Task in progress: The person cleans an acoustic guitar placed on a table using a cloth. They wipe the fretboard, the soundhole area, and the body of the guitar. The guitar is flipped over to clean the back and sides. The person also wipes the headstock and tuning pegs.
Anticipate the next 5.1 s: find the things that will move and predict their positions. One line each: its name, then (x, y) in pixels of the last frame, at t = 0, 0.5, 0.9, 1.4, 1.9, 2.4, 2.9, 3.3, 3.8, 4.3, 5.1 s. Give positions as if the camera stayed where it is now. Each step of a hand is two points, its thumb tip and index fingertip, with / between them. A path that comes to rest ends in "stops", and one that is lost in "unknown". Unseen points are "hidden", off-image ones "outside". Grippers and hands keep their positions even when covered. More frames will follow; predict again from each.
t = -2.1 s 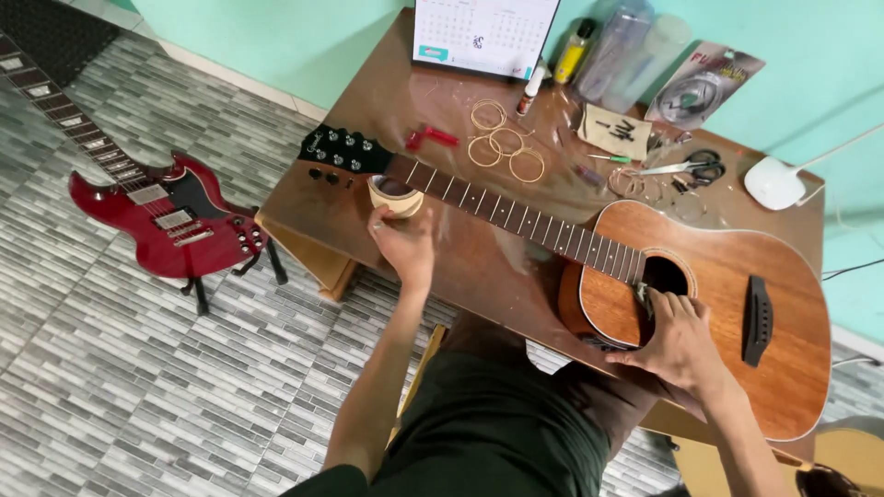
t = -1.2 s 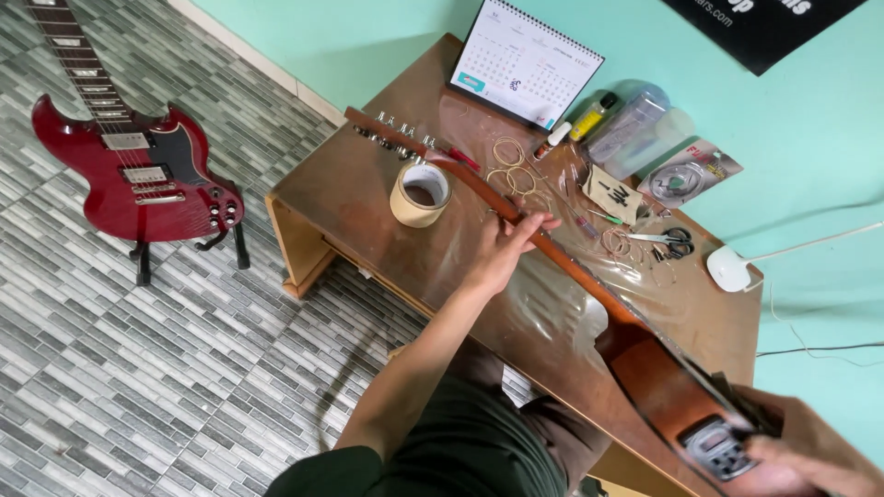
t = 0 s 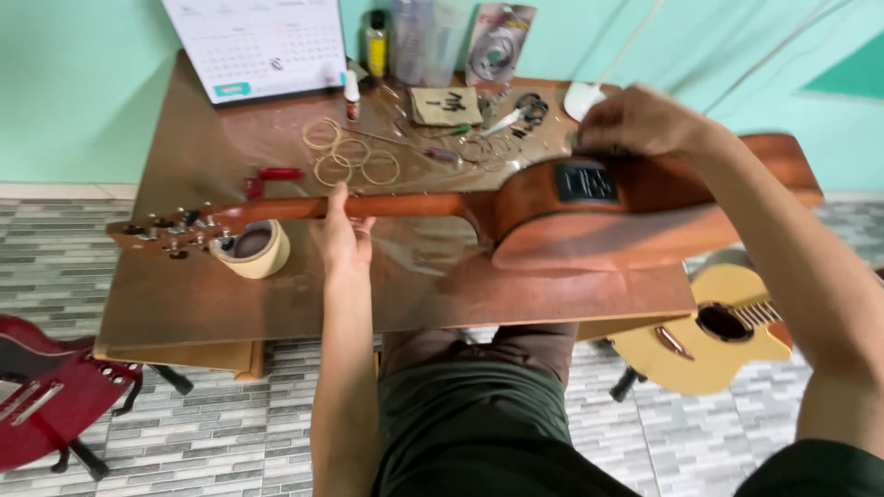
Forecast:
brown acoustic guitar: (566, 214) (580, 214) (585, 215) (618, 218) (615, 213) (615, 216) (621, 218) (645, 206) (648, 168) (642, 181) (636, 208)
small grey cleaning cloth: (586, 139) (489, 192) (522, 184) (581, 171) (627, 175) (739, 136) (637, 153) (846, 165) (835, 128) (680, 151) (804, 116)
left hand: (345, 186)/(337, 197) (343, 186)/(332, 202) (340, 188)/(330, 208) (590, 239)/(531, 136) (578, 220)/(557, 134) (608, 220)/(580, 142) (594, 222)/(579, 145) (611, 223)/(592, 145) (619, 212)/(599, 133) (611, 217)/(591, 135) (605, 223)/(587, 138)
right hand: (574, 139)/(576, 136) (478, 233)/(486, 236) (539, 163)/(545, 169) (592, 185)/(588, 167) (626, 196)/(625, 180) (738, 167)/(737, 152) (654, 173)/(645, 162) (855, 179)/(850, 166) outside (660, 155)/(680, 126) (783, 129)/(771, 113)

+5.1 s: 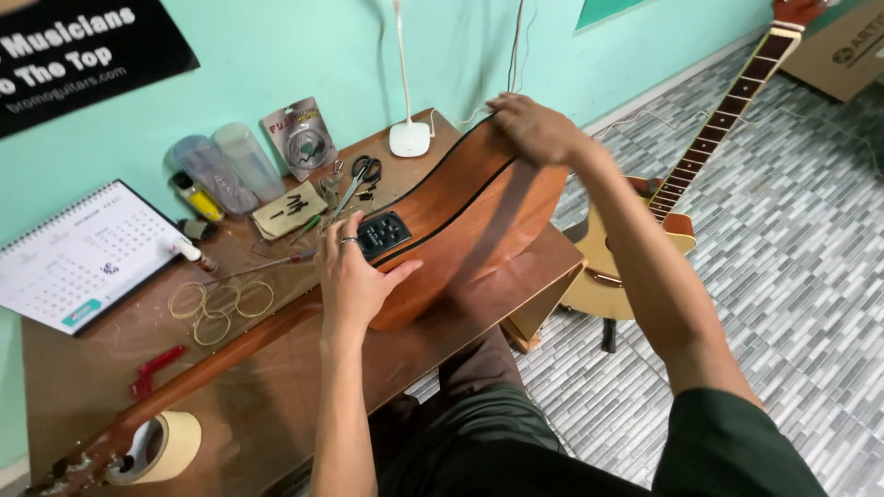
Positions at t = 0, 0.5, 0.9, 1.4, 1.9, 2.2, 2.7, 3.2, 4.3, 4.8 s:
brown acoustic guitar: (428, 242) (442, 231) (440, 238) (451, 230) (382, 272) (412, 253) (406, 254) (405, 260) (422, 241) (419, 256)
small grey cleaning cloth: (497, 108) (549, 122) (498, 150) (382, 232) (330, 312) (342, 267) (344, 303) (353, 320) (403, 229) (370, 299)
left hand: (417, 264)/(357, 211) (427, 268)/(368, 215) (425, 266)/(366, 213) (360, 239)/(360, 210) (331, 316)/(317, 299) (335, 278)/(325, 248) (341, 300)/(339, 288) (349, 320)/(346, 302) (359, 239)/(371, 217) (382, 235)/(358, 218)
right hand: (492, 123)/(487, 110) (564, 133)/(542, 126) (511, 166)/(496, 137) (386, 258)/(393, 209) (389, 304)/(368, 269) (383, 207)/(393, 194) (392, 202)/(400, 198) (392, 206)/(393, 194) (391, 254)/(389, 240) (389, 289)/(390, 290)

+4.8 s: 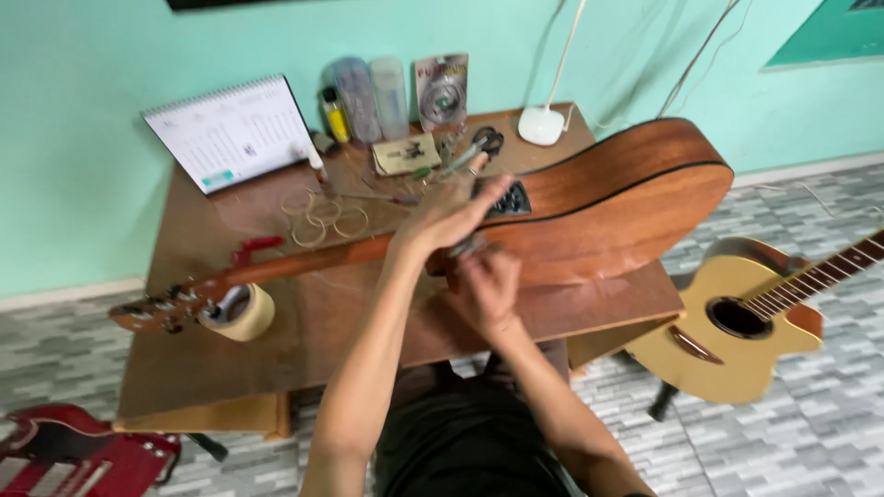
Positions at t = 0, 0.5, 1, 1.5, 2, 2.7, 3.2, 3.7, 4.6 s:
small grey cleaning cloth: (467, 247) (452, 256) (501, 258) (616, 207) (441, 261) (570, 187) (710, 136) (573, 187) (643, 253)
left hand: (520, 186)/(490, 166) (529, 173)/(487, 166) (528, 166)/(488, 167) (503, 175)/(485, 170) (521, 168)/(487, 178) (515, 173)/(480, 170) (503, 180)/(476, 174) (514, 179)/(477, 176) (535, 227)/(482, 176)
right hand: (487, 246)/(488, 247) (462, 268)/(473, 260) (498, 259)/(505, 272) (601, 224)/(613, 214) (431, 275)/(441, 280) (550, 214)/(560, 196) (693, 155)/(675, 151) (575, 202)/(581, 183) (647, 257)/(665, 255)

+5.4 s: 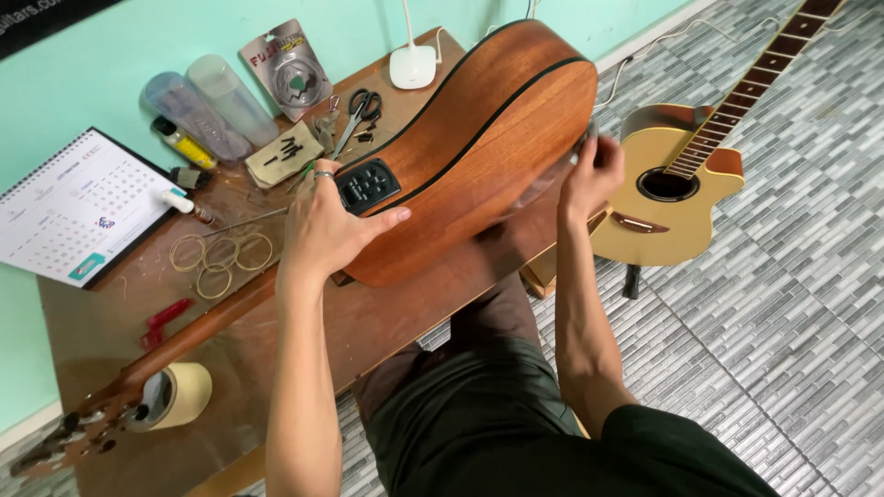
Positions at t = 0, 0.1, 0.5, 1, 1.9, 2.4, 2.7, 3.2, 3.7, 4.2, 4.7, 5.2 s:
brown acoustic guitar: (418, 191) (417, 192) (411, 195) (415, 191) (414, 195) (401, 209) (396, 210) (415, 197) stops
small grey cleaning cloth: (586, 141) (604, 86) (595, 76) (592, 130) (464, 132) (405, 187) (347, 253) (358, 272) (356, 283) (359, 273) (369, 289) (401, 282)
left hand: (407, 217)/(339, 176) (406, 218)/(339, 176) (404, 219)/(337, 174) (404, 221)/(340, 170) (402, 216)/(340, 168) (349, 157)/(337, 175) (401, 200)/(345, 169) (424, 219)/(346, 145) (420, 219)/(343, 149) (420, 219)/(342, 146) (418, 214)/(344, 155) (420, 219)/(344, 160)
right hand: (589, 140)/(597, 137) (597, 105)/(601, 94) (587, 107)/(598, 89) (586, 126)/(599, 123) (499, 142)/(486, 135) (423, 209)/(406, 194) (337, 285)/(340, 283) (368, 290)/(355, 282) (353, 286)/(355, 288) (366, 294)/(363, 287) (368, 290)/(370, 294) (416, 278)/(415, 273)

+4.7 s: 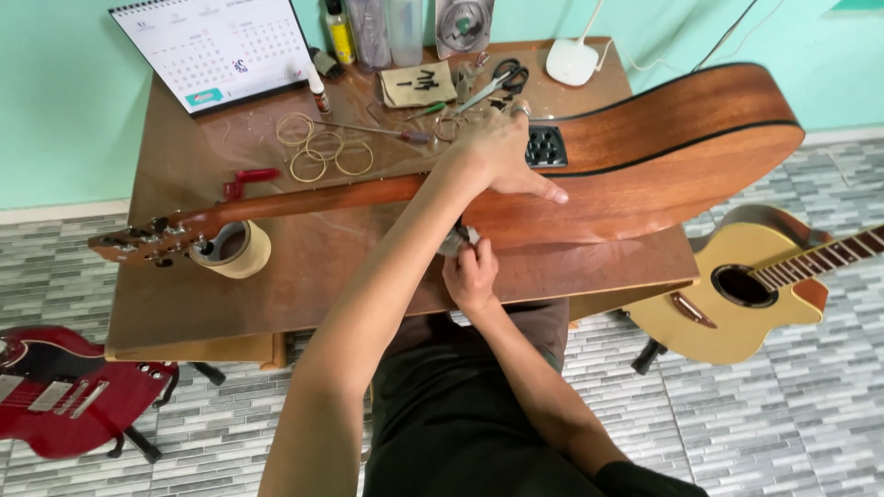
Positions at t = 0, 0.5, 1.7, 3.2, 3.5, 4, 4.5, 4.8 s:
small grey cleaning cloth: (459, 240) (489, 249) (569, 252) (451, 240) (682, 242) (679, 232) (656, 220) (630, 239)
left hand: (573, 195)/(522, 108) (574, 200)/(522, 112) (559, 209)/(517, 115) (561, 205)/(519, 117) stops
right hand: (457, 241)/(458, 245) (502, 252)/(507, 247) (573, 242)/(582, 245) (483, 252)/(475, 241) (654, 240)/(673, 234) (667, 230)/(681, 232) (637, 228)/(652, 229) (643, 235)/(647, 238)

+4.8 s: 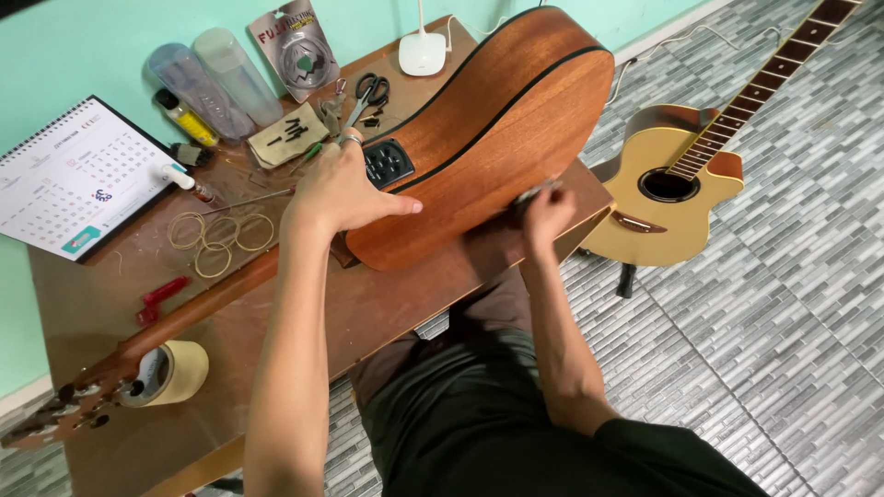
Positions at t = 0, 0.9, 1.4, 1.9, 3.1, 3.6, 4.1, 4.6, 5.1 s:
brown acoustic guitar: (428, 175) (430, 175) (429, 175) (433, 177) (419, 194) stops
small grey cleaning cloth: (536, 196) (561, 172) (594, 112) (492, 94) (331, 189) (331, 167) (332, 224) (338, 265) (346, 263)
left hand: (419, 208)/(356, 149) (417, 207)/(355, 145) (417, 206)/(358, 146) (418, 208)/(355, 141) (322, 206)/(305, 168) (337, 182)/(345, 163) (344, 255)/(340, 227) (351, 271)/(343, 268) (361, 264)/(345, 255)
right hand: (545, 188)/(550, 189) (571, 157)/(577, 156) (582, 128)/(582, 122) (510, 124)/(496, 123) (366, 133)/(371, 96) (364, 150)/(383, 141) (372, 149)/(387, 145) stops

